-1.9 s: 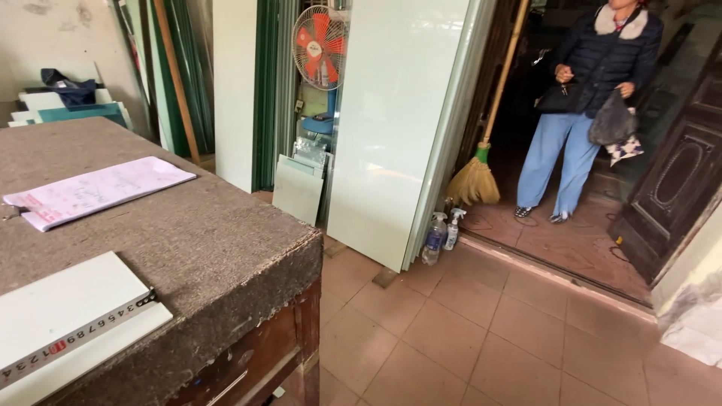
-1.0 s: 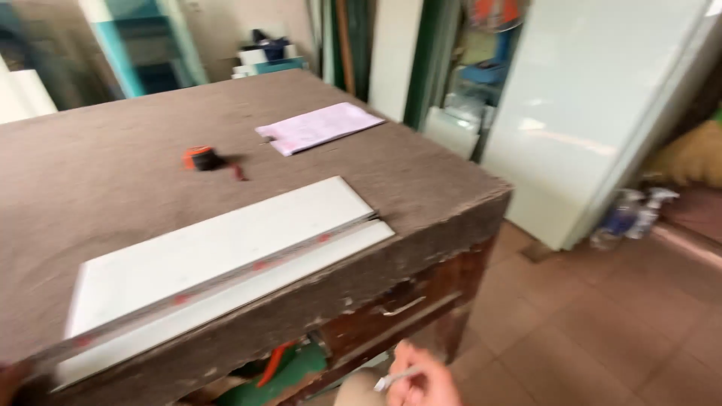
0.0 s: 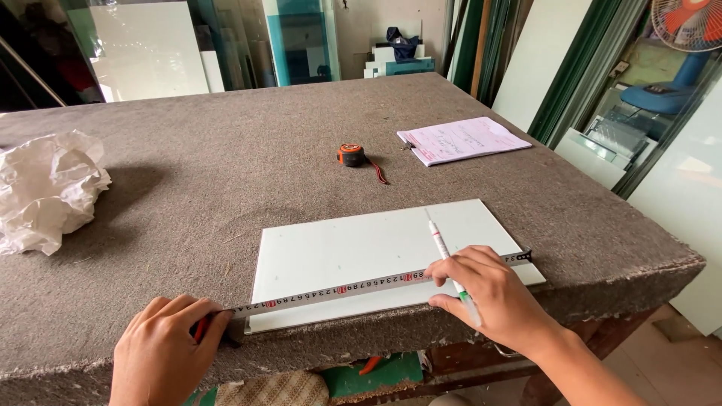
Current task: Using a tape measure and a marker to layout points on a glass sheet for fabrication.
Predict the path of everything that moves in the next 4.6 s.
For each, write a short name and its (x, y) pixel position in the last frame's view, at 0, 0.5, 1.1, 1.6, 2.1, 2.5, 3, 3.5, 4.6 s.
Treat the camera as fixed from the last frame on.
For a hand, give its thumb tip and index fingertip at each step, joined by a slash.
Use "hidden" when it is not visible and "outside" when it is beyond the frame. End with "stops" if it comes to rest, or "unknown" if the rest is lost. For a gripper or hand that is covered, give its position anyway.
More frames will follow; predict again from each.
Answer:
red and black tape measure with extended blade: (361, 285) (356, 267) (357, 270) (359, 274) (358, 276) (357, 277) (357, 276) (357, 276) (362, 269)
white marker with green band: (453, 273) (422, 249) (542, 234) (525, 253) (524, 254) (522, 254) (522, 254) (523, 253) (464, 254)
left hand: (226, 315)/(218, 319) (221, 286)/(216, 285) (216, 280)/(217, 279) (213, 272)/(216, 273) (214, 274)/(218, 273) (214, 273)/(219, 273) (215, 274)/(218, 274) (215, 274)/(217, 273) (227, 279)/(221, 282)
right hand: (430, 303)/(435, 283) (403, 284)/(408, 262) (519, 223)/(520, 251) (492, 251)/(507, 262) (491, 250)/(506, 261) (489, 251)/(506, 262) (489, 251)/(506, 262) (491, 250)/(507, 262) (442, 252)/(450, 263)

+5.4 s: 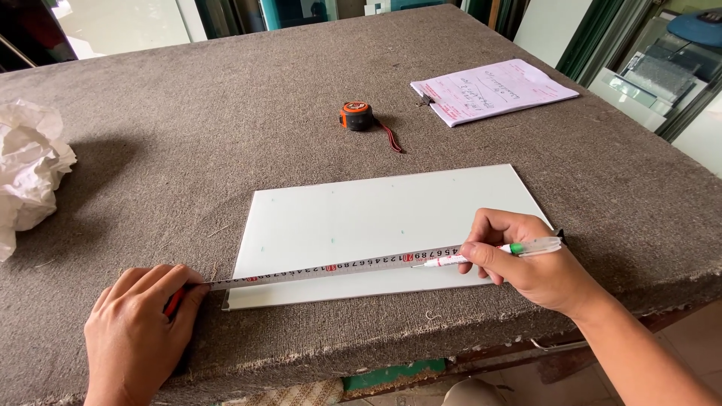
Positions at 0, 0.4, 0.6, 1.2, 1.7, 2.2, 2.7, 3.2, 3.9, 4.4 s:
red and black tape measure with extended blade: (370, 263) (371, 262) (371, 264) (366, 263) (382, 295) (367, 270) (374, 264) (370, 267) (366, 267) (374, 265)
white marker with green band: (491, 254) (490, 254) (491, 255) (496, 246) (399, 256) (499, 239) (579, 262) (530, 270) (499, 256) (422, 269)
right hand: (463, 252)/(475, 263) (461, 252)/(474, 263) (461, 253)/(474, 266) (474, 240)/(478, 252) (380, 250)/(380, 263) (490, 229)/(470, 239) (566, 245)/(542, 258) (516, 256)/(502, 268) (486, 243)/(474, 257) (399, 266)/(403, 279)

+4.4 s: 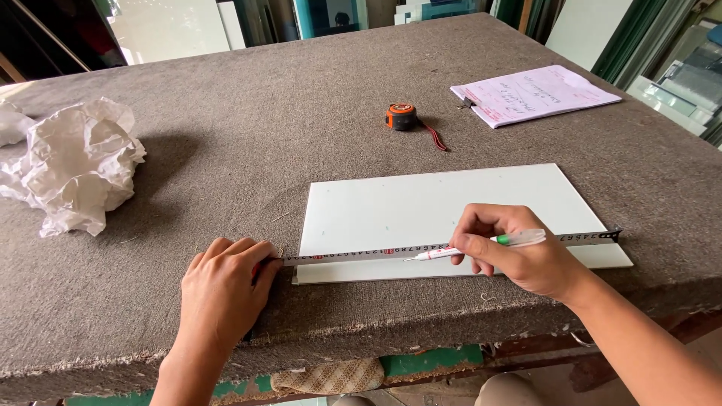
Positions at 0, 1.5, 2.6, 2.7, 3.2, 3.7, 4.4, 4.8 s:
red and black tape measure with extended blade: (423, 249) (419, 249) (419, 248) (418, 248) (420, 249) (420, 248) (407, 249) (411, 249)
white marker with green band: (477, 247) (460, 244) (462, 244) (462, 244) (461, 245) (464, 243) (442, 237) (445, 234)
right hand: (456, 243)/(459, 256) (439, 244)/(445, 254) (441, 244)/(447, 255) (441, 244)/(447, 256) (440, 245)/(445, 255) (444, 242)/(448, 254) (425, 232)/(430, 247) (430, 228)/(434, 241)

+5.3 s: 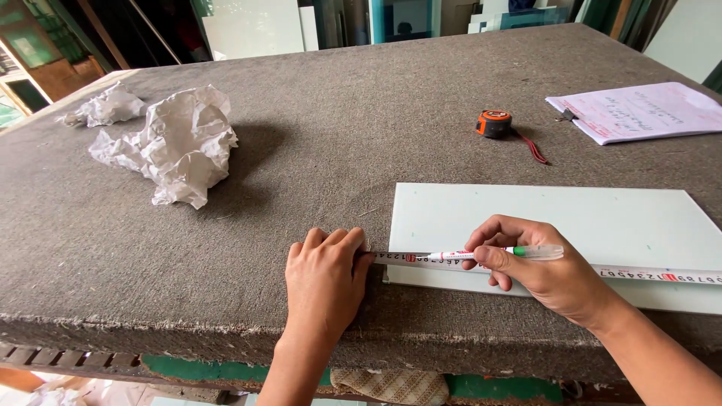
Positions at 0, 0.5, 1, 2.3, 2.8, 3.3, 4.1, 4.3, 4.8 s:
red and black tape measure with extended blade: (502, 264) (445, 257) (435, 254) (504, 264) (567, 262) (490, 212) (592, 182) (604, 200) (571, 230)
white marker with green band: (493, 255) (488, 259) (490, 259) (541, 274) (618, 357) outside outside outside outside
white rectangular glass sheet: (561, 241) (561, 241) (561, 241) (561, 241) (561, 241) (561, 241) (545, 248) (532, 262) (536, 296)
left hand: (370, 254)/(357, 256) (366, 252)/(356, 255) (365, 252)/(356, 251) (369, 255)/(357, 258) (374, 251)/(361, 260) (357, 239)/(352, 244) (452, 189)/(452, 202) (451, 205)/(450, 217) (418, 240)/(413, 249)
right hand: (476, 253)/(471, 256) (472, 250)/(467, 267) (475, 251)/(467, 265) (575, 286)/(547, 277) unknown

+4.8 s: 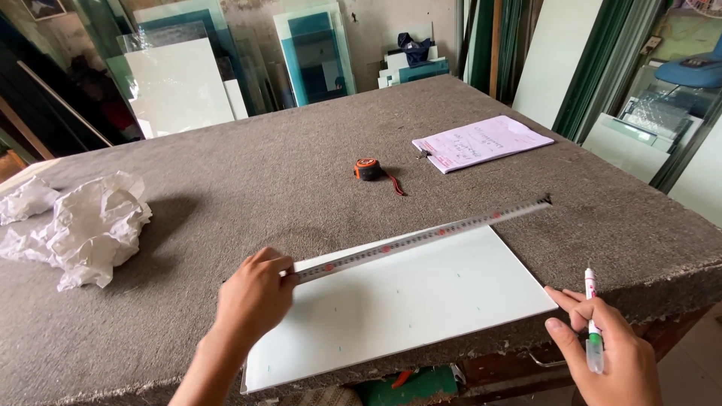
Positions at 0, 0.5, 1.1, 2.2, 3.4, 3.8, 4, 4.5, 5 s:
red and black tape measure with extended blade: (408, 241) (360, 277) (360, 276) (355, 270) (358, 282) stops
white marker with green band: (592, 318) (627, 311) (571, 255) (498, 223) (499, 234) stops
left hand: (292, 272)/(292, 280) (235, 313)/(231, 321) (236, 309)/(232, 312) (233, 301)/(234, 305) (237, 307)/(232, 306) stops
right hand: (553, 321)/(585, 338) (604, 294)/(598, 328) (619, 219)/(558, 248) (480, 213)/(487, 228) (479, 230)/(495, 239) stops

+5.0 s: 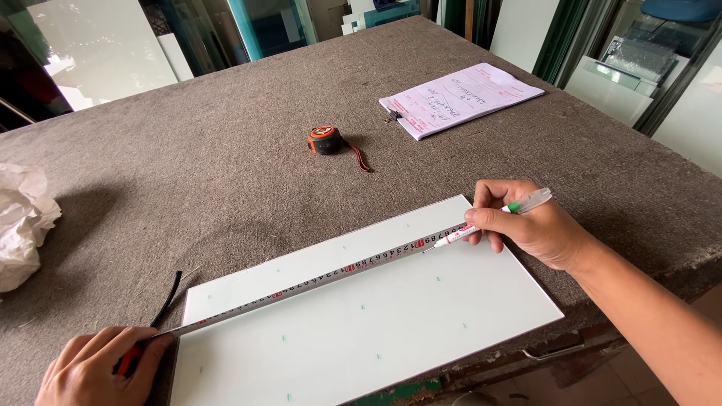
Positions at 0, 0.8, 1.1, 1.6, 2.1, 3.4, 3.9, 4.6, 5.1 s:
white marker with green band: (491, 220) (425, 245) (421, 248) (424, 250) (423, 252) (426, 249) (369, 258) (345, 274) (339, 274)
left hand: (160, 337)/(158, 333) (171, 339)/(161, 343) (171, 339)/(161, 344) (171, 340)/(161, 345) (171, 340)/(162, 345) (172, 338)/(162, 343) (176, 336)/(163, 339) (178, 342)/(163, 349) (180, 340)/(166, 351)
right hand: (466, 216)/(484, 226) (409, 244)/(416, 249) (417, 242)/(411, 253) (422, 246)/(419, 256) (419, 249)/(416, 258) (423, 242)/(418, 255) (375, 254)/(364, 258) (335, 262)/(337, 280) (333, 266)/(332, 280)

